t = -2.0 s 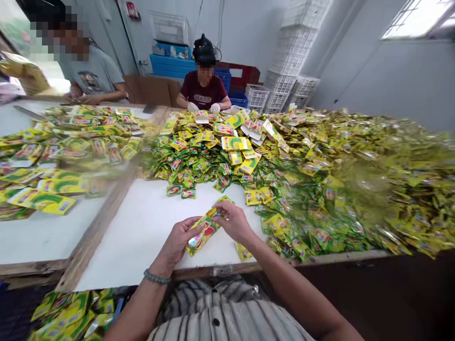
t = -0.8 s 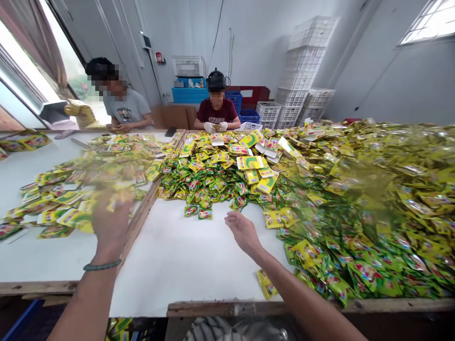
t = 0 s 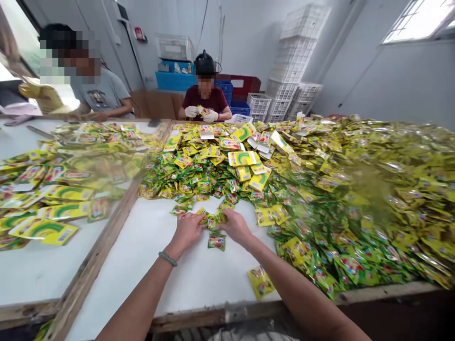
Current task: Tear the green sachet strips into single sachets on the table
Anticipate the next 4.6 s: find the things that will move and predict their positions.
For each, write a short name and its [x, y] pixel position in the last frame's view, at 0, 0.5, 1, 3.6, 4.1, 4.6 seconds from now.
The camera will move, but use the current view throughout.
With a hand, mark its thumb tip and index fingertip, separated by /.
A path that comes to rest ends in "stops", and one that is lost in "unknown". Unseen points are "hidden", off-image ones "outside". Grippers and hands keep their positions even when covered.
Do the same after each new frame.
yellow printed carton: hidden hidden hidden [212, 229] [208, 242] [215, 249]
left hand: [204, 224]/[207, 217] [233, 247]/[231, 244] [256, 253]/[247, 252] [223, 236]/[220, 232] [212, 242]/[210, 230] [219, 251]/[215, 235]
right hand: [216, 225]/[219, 219] [228, 243]/[233, 248] [251, 256]/[249, 239] [219, 267]/[216, 263] [233, 221]/[239, 226] [224, 225]/[231, 223]

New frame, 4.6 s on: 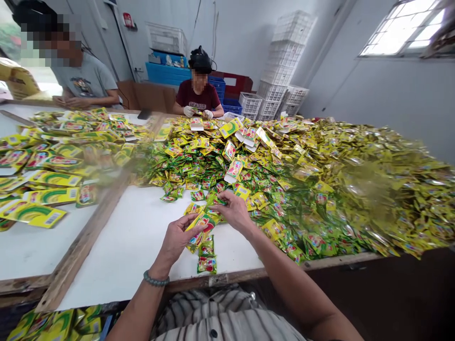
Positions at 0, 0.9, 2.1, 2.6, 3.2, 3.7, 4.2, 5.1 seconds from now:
yellow printed carton: [228, 200] [228, 200] [228, 200] [188, 223] [168, 231] [170, 238] [163, 246] [168, 250]
left hand: [205, 226]/[202, 215] [211, 235]/[208, 220] [169, 196]/[150, 174] [195, 236]/[190, 214] [185, 238]/[170, 228] [180, 233]/[175, 237] [176, 235]/[175, 226] [179, 241]/[180, 227]
right hand: [210, 204]/[216, 203] [216, 219]/[220, 220] [240, 207]/[242, 202] [205, 210]/[201, 207] [191, 213]/[201, 216] [190, 224]/[205, 221] [188, 211]/[192, 212] [189, 222]/[184, 214]

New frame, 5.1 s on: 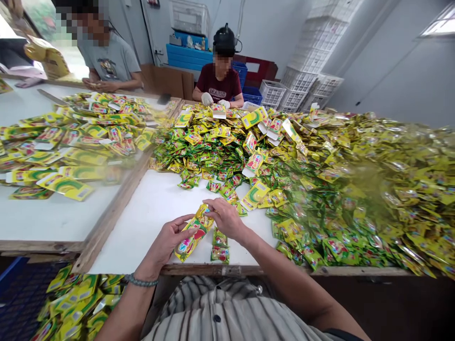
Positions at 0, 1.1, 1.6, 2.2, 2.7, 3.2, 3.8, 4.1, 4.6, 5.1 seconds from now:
yellow printed carton: [192, 238] [195, 238] [200, 225] hidden hidden hidden hidden hidden hidden hidden
yellow printed carton: [256, 193] [256, 193] [256, 193] [250, 194] [211, 222] [211, 226] [215, 231] [219, 229] stops
green sachet with red print: hidden hidden hidden hidden hidden [228, 209] [231, 217] stops
left hand: [197, 229]/[197, 215] [204, 230]/[204, 217] [204, 226]/[203, 215] [204, 187]/[204, 197] [216, 216]/[210, 212] [215, 219]/[212, 214] [221, 222]/[219, 217] [226, 221]/[222, 215] [227, 222]/[224, 216] [224, 219]/[219, 213]
right hand: [207, 212]/[202, 203] [206, 224]/[205, 229] [205, 224]/[208, 219] [250, 199]/[252, 188] [241, 218]/[234, 208] [236, 209]/[234, 203] [244, 219]/[236, 213] [238, 218]/[234, 214] [232, 216]/[232, 214] [257, 202]/[258, 202]

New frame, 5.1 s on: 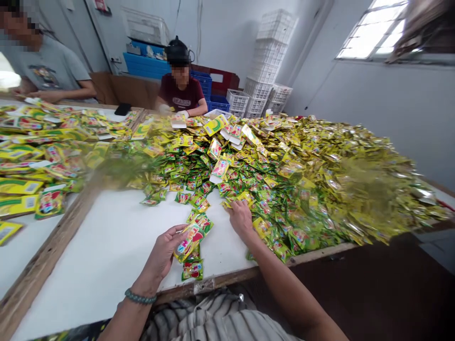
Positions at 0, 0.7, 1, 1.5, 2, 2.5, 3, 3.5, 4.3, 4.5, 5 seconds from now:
yellow printed carton: [188, 242] [185, 246] [184, 245] [170, 252] hidden hidden hidden hidden hidden hidden hidden
yellow printed carton: [220, 170] [220, 170] [220, 170] [220, 170] [220, 170] [220, 170] [220, 170] [220, 170] [220, 170] [219, 148] [211, 208]
yellow sachet: hidden hidden hidden hidden [197, 203] [202, 198] [208, 201] [216, 204] hidden hidden hidden
left hand: [192, 232]/[189, 226] [188, 237]/[187, 227] [188, 238]/[186, 226] [174, 234]/[174, 229] unknown
right hand: [228, 207]/[229, 206] [198, 223]/[207, 232] [199, 223]/[199, 223] [181, 237]/[178, 231] [208, 203]/[197, 198] [202, 199]/[200, 200] [220, 196]/[215, 199] [217, 202]/[217, 200] [227, 194]/[226, 188] [229, 192]/[228, 188] [231, 190]/[228, 188]

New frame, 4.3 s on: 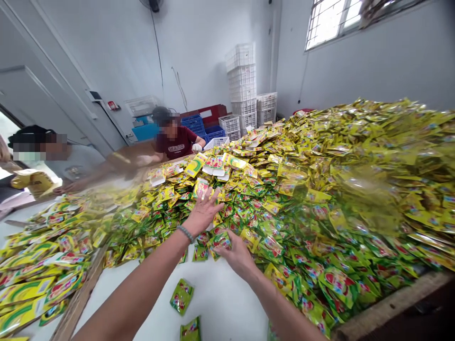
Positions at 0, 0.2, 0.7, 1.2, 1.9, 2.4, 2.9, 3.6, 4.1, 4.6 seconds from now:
yellow printed carton: [201, 189] [200, 190] [204, 268] [198, 286] [195, 288] [191, 282] hidden hidden hidden hidden
yellow printed carton: hidden hidden hidden hidden hidden hidden hidden [167, 178] [171, 216] [165, 300]
left hand: [209, 210]/[219, 206] [209, 211]/[212, 214] [209, 265]/[206, 263] [207, 278]/[206, 264] [202, 278]/[202, 264] [198, 278]/[203, 262] [99, 208]/[78, 202] [169, 184]/[168, 175] [167, 215]/[169, 213] [161, 280]/[160, 272]
right hand: [215, 246]/[216, 236] [219, 241]/[219, 235] [215, 242]/[215, 237] [204, 258]/[208, 252] [202, 264]/[203, 258] unknown

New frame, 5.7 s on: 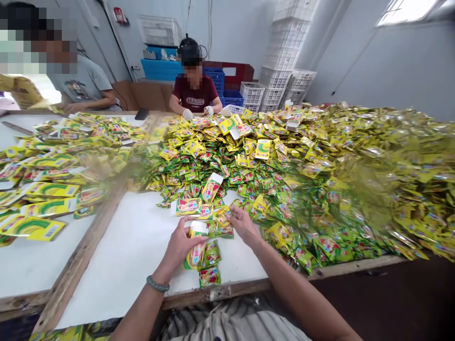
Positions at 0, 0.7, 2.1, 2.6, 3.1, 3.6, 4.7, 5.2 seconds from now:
yellow printed carton: [196, 246] [197, 255] [193, 259] [190, 256] hidden hidden hidden hidden
yellow printed carton: [188, 206] [188, 206] [188, 206] [188, 206] [185, 209] hidden [171, 242] [195, 246]
left hand: [207, 234]/[196, 219] [207, 239]/[207, 233] [208, 252]/[207, 240] [206, 252]/[204, 240] unknown
right hand: [225, 211]/[225, 213] [218, 221]/[220, 216] [204, 234]/[205, 225] [194, 247]/[194, 233] [190, 214]/[190, 194] [203, 216]/[198, 213] [262, 205]/[263, 200] [252, 207]/[255, 204]

